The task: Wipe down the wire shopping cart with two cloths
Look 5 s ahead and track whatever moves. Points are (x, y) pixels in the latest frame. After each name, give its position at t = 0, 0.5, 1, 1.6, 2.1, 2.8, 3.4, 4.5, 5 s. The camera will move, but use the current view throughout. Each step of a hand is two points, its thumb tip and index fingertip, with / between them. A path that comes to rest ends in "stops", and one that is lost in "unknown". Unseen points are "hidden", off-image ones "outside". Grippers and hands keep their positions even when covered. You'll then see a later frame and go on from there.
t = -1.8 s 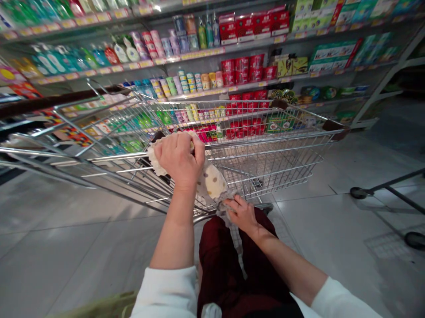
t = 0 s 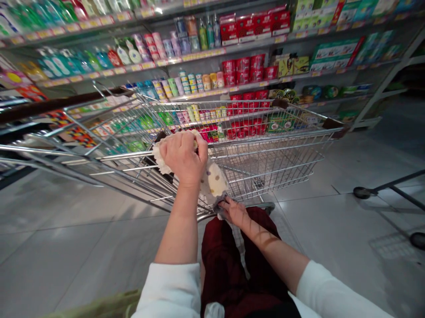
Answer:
wire shopping cart: (216, 151) (213, 145) (216, 137) (215, 131) (215, 132) (215, 133) (213, 135) stops
cream polka-dot cloth: (210, 175) (212, 163) (215, 150) (211, 158) (213, 165) (219, 175) (220, 177) (205, 166) (197, 170)
gray speckled cloth: (220, 208) (222, 195) (224, 184) (225, 171) (227, 163) (220, 165) (221, 168) (214, 163) (206, 166)
left hand: (196, 138)/(197, 144) (202, 127)/(201, 134) (208, 120)/(207, 125) (217, 164)/(220, 163) (213, 167)/(213, 165) (215, 173)/(216, 169) (217, 174)/(217, 170) (207, 168)/(206, 165) (193, 168)/(191, 168)
right hand: (224, 210)/(217, 203) (224, 198)/(218, 193) (226, 188)/(221, 184) (226, 176)/(224, 174) (228, 168)/(225, 168) (222, 170)/(220, 171) (224, 172)/(221, 172) (217, 169)/(213, 168) (208, 173)/(204, 171)

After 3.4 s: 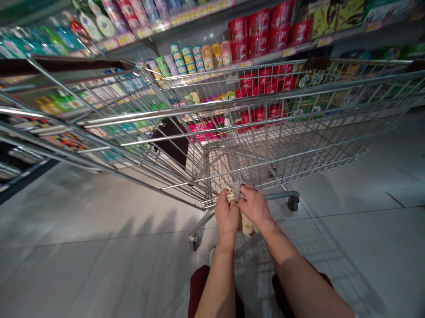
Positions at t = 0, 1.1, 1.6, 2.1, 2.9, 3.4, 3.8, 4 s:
cream polka-dot cloth: (238, 208) (212, 195) (200, 201) (207, 200) (181, 199) (197, 203) (209, 205) (207, 202)
gray speckled cloth: (237, 190) (227, 189) (213, 194) (218, 196) (215, 202) (221, 218) (246, 189) (250, 185)
left hand: (232, 202)/(232, 196) (216, 200)/(214, 195) (192, 200)/(188, 198) (210, 197)/(206, 198) (178, 201)/(171, 202) unknown
right hand: (243, 198)/(237, 197) (233, 200)/(226, 198) (218, 206)/(212, 205) (224, 205)/(216, 203) (218, 207)/(208, 202) (221, 211)/(212, 205) (252, 187)/(251, 182) (253, 183)/(253, 182)

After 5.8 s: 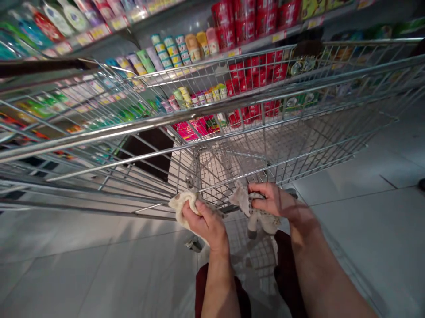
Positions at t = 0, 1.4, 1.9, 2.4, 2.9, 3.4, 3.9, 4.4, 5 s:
cream polka-dot cloth: (187, 208) (204, 201) (213, 202) (216, 197) (224, 194) (239, 210) (237, 205) (235, 200) (241, 190)
gray speckled cloth: hidden (236, 207) (235, 207) (240, 207) (253, 193) (233, 193) (238, 202) (254, 195) (257, 193)
left hand: (197, 201)/(193, 197) (205, 200)/(206, 198) (219, 201)/(222, 204) (224, 196)/(228, 198) (229, 203)/(231, 195) (229, 197)/(235, 194) (236, 209)/(244, 203) (236, 198)/(242, 199) (245, 190)/(249, 189)

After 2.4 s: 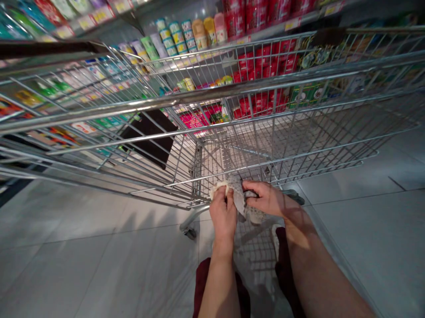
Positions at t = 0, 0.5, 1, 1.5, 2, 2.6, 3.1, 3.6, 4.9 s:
wire shopping cart: (216, 129) (216, 129) (217, 130) (216, 130) (227, 129) (228, 129) (234, 127) (236, 128) (238, 129)
cream polka-dot cloth: (221, 189) (231, 186) (245, 203) (243, 198) (241, 192) (247, 183) (251, 178) (257, 180) (266, 185)
gray speckled cloth: (246, 201) (260, 185) (239, 185) (243, 195) (261, 188) (263, 187) (270, 175) (279, 175) (288, 179)
left hand: (229, 189)/(233, 191) (236, 195)/(238, 187) (235, 190)/(241, 186) (241, 202)/(249, 196) (243, 190)/(248, 192) (252, 183)/(254, 183) (259, 183)/(256, 175) (262, 183)/(261, 177) (271, 185)/(268, 180)
right hand: (247, 200)/(239, 199) (269, 180)/(267, 175) (246, 187)/(238, 179) (247, 193)/(237, 188) (270, 184)/(263, 179) (266, 186)/(258, 180) (278, 177)/(269, 170) (286, 175)/(275, 167) (301, 173)/(291, 167)

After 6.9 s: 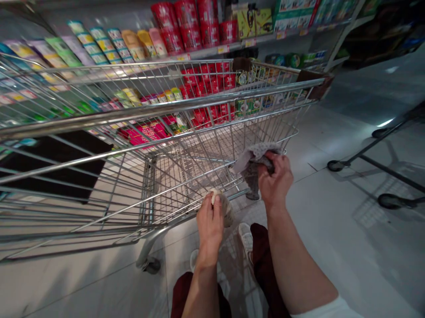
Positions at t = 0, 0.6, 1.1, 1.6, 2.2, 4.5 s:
gray speckled cloth: (255, 163) (263, 161) (272, 156) (273, 161) (274, 167) (227, 219)
left hand: (216, 197)/(216, 193) (218, 198)/(218, 194) (218, 199)/(218, 195) (218, 199)/(219, 196) (206, 197)/(211, 201) (210, 201)/(213, 198)
right hand: (263, 167)/(261, 157) (263, 163)/(265, 155) (272, 157)/(273, 152) unknown

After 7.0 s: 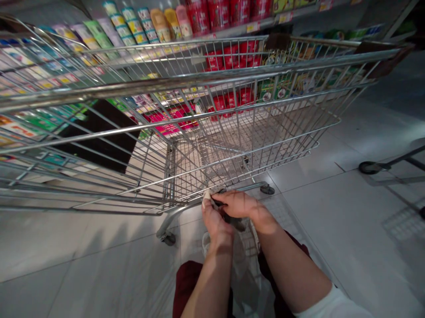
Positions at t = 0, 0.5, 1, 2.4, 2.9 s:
cream polka-dot cloth: (210, 198) hidden hidden (200, 200) (221, 196)
gray speckled cloth: (231, 218) (224, 218) (222, 214) (227, 208) (238, 202)
right hand: (220, 208)/(211, 197) (214, 207)/(214, 200) (217, 208)/(217, 201) (231, 198)/(225, 193) (236, 192)/(230, 185)

